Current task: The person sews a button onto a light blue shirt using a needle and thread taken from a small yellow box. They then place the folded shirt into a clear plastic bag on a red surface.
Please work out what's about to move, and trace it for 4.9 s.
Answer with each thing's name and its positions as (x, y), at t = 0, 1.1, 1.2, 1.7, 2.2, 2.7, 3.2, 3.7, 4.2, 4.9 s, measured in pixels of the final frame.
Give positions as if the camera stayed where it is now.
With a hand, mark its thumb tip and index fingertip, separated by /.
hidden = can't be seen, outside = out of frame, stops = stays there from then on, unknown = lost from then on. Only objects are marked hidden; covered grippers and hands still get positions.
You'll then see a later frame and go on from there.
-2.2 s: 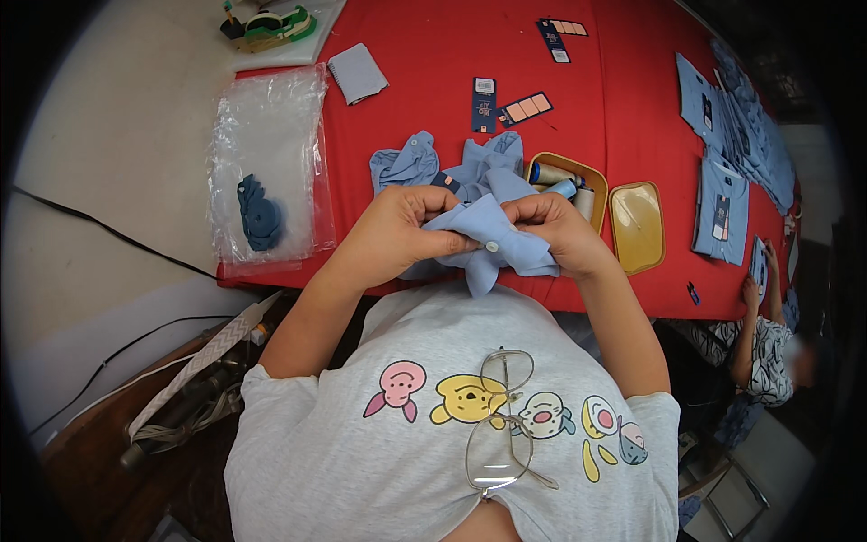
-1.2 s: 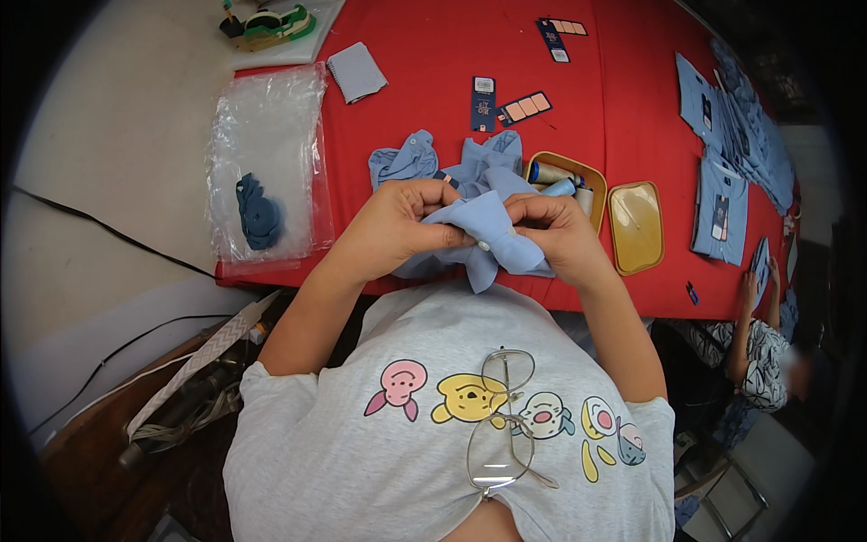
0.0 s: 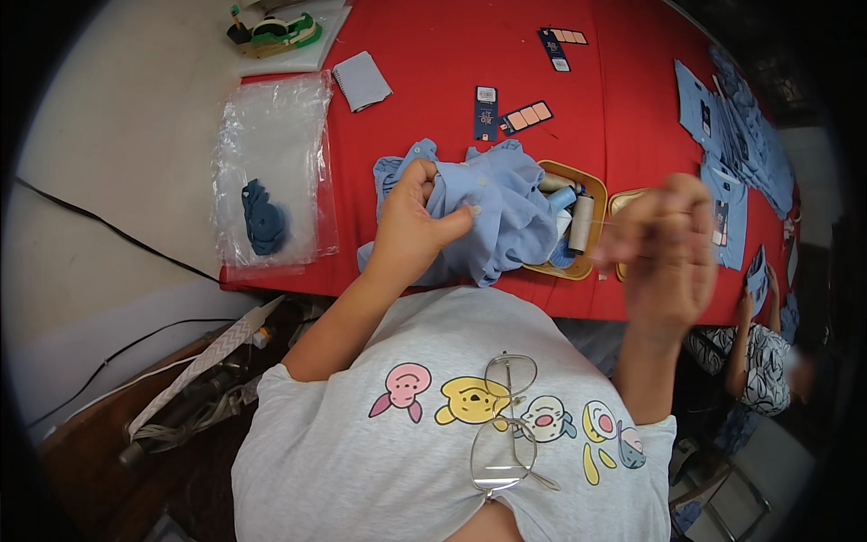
light blue shirt: (485, 214) (468, 197) (467, 195) (465, 186) (483, 215) (486, 222) (488, 217) (490, 221) (482, 228) (492, 215)
sewing needle with thread: (604, 225) (485, 208) (483, 205) hidden hidden hidden hidden (547, 145) (690, 173) (696, 187)
left hand: (470, 210)/(449, 187) (471, 208)/(454, 181) (471, 208)/(454, 181) (469, 205)/(455, 186) (471, 235)/(458, 205) (477, 251)/(480, 218) (477, 235)/(481, 206) (478, 215)/(488, 179) (474, 261)/(494, 224) (477, 260)/(488, 232)
right hand: (679, 218)/(662, 194) (507, 228)/(504, 213) (505, 230)/(502, 216) (498, 222)/(496, 209) (509, 174)/(501, 154) (492, 253)/(466, 239) (479, 246)/(456, 229) (571, 150)/(563, 149) (710, 187)/(708, 168) (731, 180)/(728, 176)

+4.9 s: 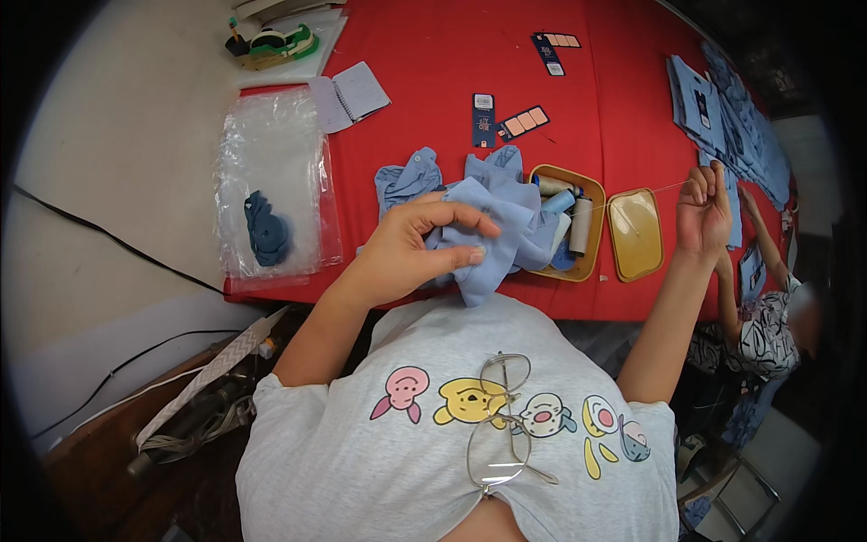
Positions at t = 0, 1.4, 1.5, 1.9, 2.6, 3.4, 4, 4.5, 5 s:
light blue shirt: (493, 220) (503, 246) (502, 247) (496, 251) (498, 247) (509, 225) (512, 221) stops
left hand: (480, 263)/(490, 236) (502, 275)/(525, 253) (503, 276)/(525, 254) (501, 283)/(523, 255) (499, 277)/(524, 251) (489, 280)/(512, 256) (490, 276)/(514, 252) stops
right hand: (722, 172)/(719, 168) (518, 251)/(500, 235) (520, 251)/(501, 234) (517, 253)/(500, 238) (518, 247)/(501, 231) (520, 253)/(503, 230) (521, 244)/(504, 224) (517, 246)/(506, 228) (520, 248)/(511, 235)

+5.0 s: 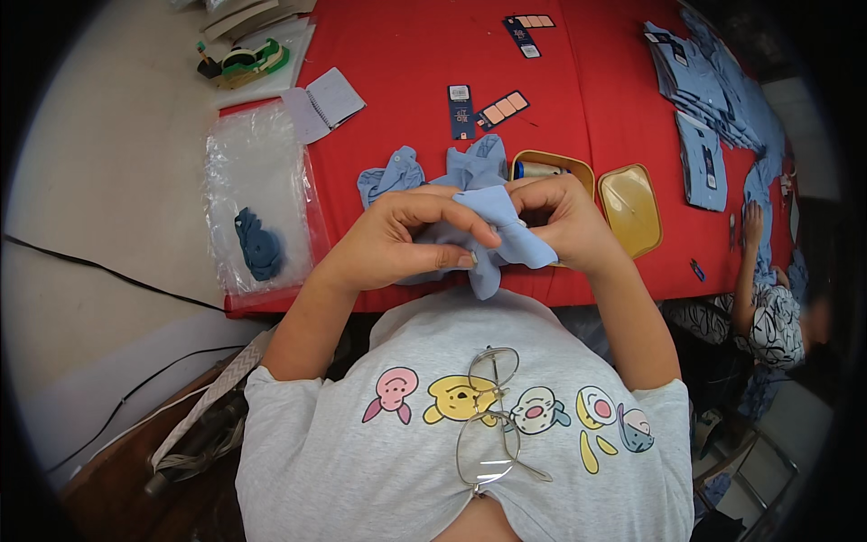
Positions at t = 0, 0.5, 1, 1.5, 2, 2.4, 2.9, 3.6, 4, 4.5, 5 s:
light blue shirt: (490, 211) (495, 211) (494, 209) (494, 208) (469, 205) (458, 212) (469, 217) (471, 218) (457, 205) (456, 205) (460, 213)
sewing needle with thread: hidden hidden hidden hidden hidden (479, 228) (633, 244) (602, 251) (480, 210) (478, 208) hidden
left hand: (467, 271)/(487, 245) (471, 269)/(490, 243) (468, 269)/(489, 240) (472, 272)/(491, 238) (472, 232)/(479, 184) (474, 236)/(482, 190) (469, 231)/(476, 183) (469, 231)/(469, 178) (473, 231)/(477, 176) (472, 228)/(477, 174) (475, 243)/(483, 184)
right hand: (502, 242)/(491, 229) (507, 243)/(503, 235) (506, 243)/(500, 233) (505, 238)/(495, 227) (515, 199)/(515, 178) (493, 233)/(491, 219) (710, 236)/(706, 204) (628, 265)/(632, 242) (515, 226)/(505, 206) (512, 231)/(501, 205) (518, 196)/(507, 176)

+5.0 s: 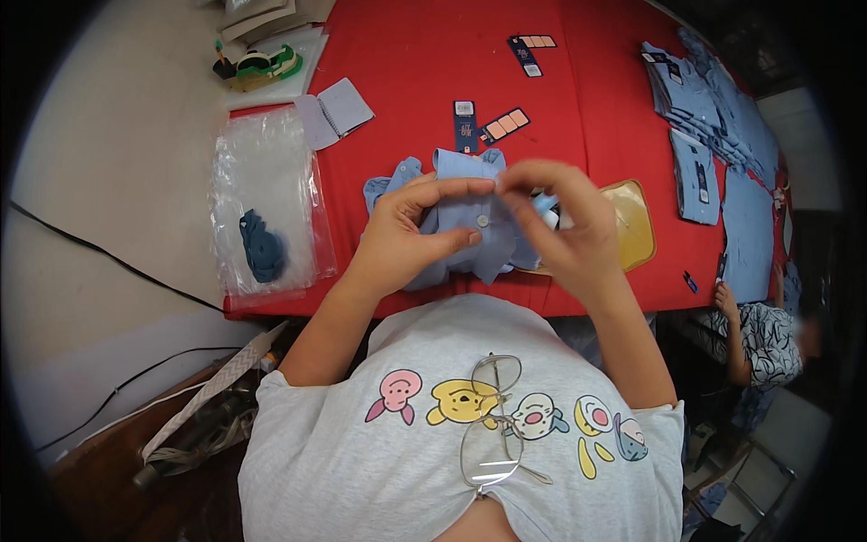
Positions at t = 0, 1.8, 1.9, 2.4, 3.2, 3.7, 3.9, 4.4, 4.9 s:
light blue shirt: (466, 215) (491, 232) (490, 238) (505, 245) (502, 241) (501, 242) (501, 241) (502, 240) (511, 239)
left hand: (480, 244)/(488, 189) (484, 268)/(509, 223) (478, 275)/(509, 233) (502, 281)/(533, 246) (502, 273)/(527, 237) (500, 274)/(522, 239) (497, 271)/(520, 239) (495, 270)/(515, 236) (488, 273)/(506, 241)
right hand: (521, 199)/(511, 181) (688, 166)/(685, 164) (680, 155)/(679, 160) (509, 171)/(499, 166) (528, 239)/(508, 223) (527, 249)/(510, 236) (528, 253)/(508, 234) (522, 259)/(511, 235) (521, 264)/(515, 246)

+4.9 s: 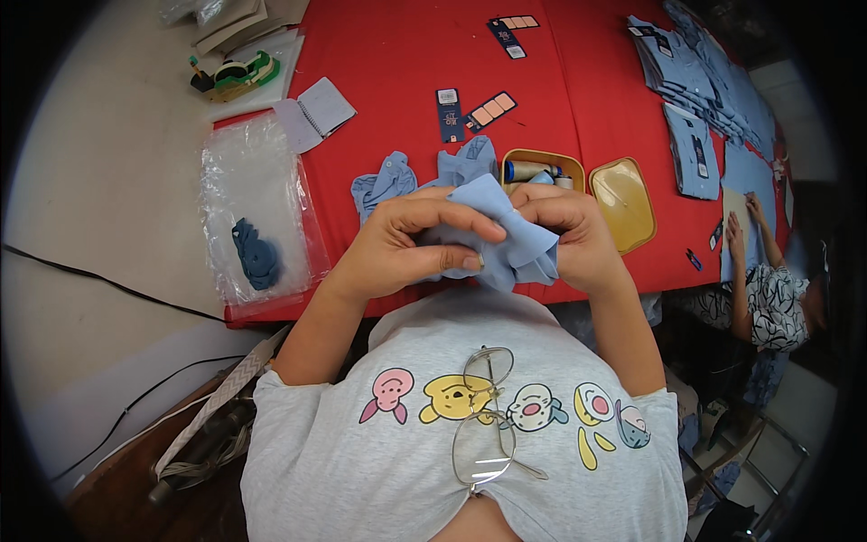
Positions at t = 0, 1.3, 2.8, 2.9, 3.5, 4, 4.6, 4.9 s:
light blue shirt: (496, 233) (488, 231) (486, 229) (485, 231) (489, 227) (486, 226) (464, 199) (475, 222)
sewing needle with thread: hidden hidden hidden hidden hidden hidden (485, 213) (594, 206)
left hand: (474, 271)/(490, 237) (470, 268)/(483, 226) (474, 260)/(484, 218) (477, 260)/(488, 216) (477, 260)/(488, 221) (474, 250)/(483, 211) (484, 223)/(475, 190) (475, 222)/(480, 195)
right hand: (509, 258)/(502, 240) (516, 244)/(504, 227) (511, 247)/(504, 229) (510, 245)/(502, 229) (523, 245)/(511, 226) (515, 247)/(505, 232) (507, 222)/(505, 213) (660, 202)/(653, 177)

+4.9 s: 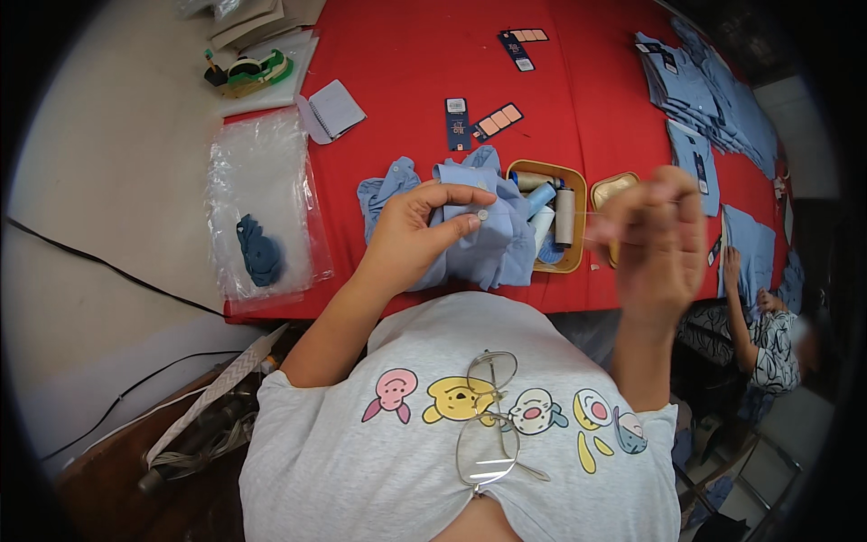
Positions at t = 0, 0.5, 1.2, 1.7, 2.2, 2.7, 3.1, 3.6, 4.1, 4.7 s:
light blue shirt: (480, 228) (479, 224) (468, 226) (472, 228) (468, 228) (467, 227) (467, 229) (517, 230) (503, 242) (490, 243)
sewing needle with thread: (596, 214) (564, 190) (484, 200) (485, 201) (479, 203) (484, 198) hidden hidden hidden (560, 166)
left hand: (480, 227)/(486, 202) (475, 216)/(478, 184) (474, 215)/(477, 179) (476, 214)/(481, 178) (474, 215)/(481, 178) (474, 213)/(481, 176) (477, 217)/(483, 182) (493, 306)/(530, 266) (484, 286)/(521, 251) (481, 283)/(511, 247)
right hand: (659, 212)/(652, 188) (595, 198)/(599, 175) (509, 210)/(504, 198) (510, 214)/(506, 198) (512, 216)/(500, 200) (512, 210)/(500, 194) (502, 210)/(489, 193) (490, 211)/(470, 204) (500, 259)/(475, 227) (588, 168)/(580, 166)

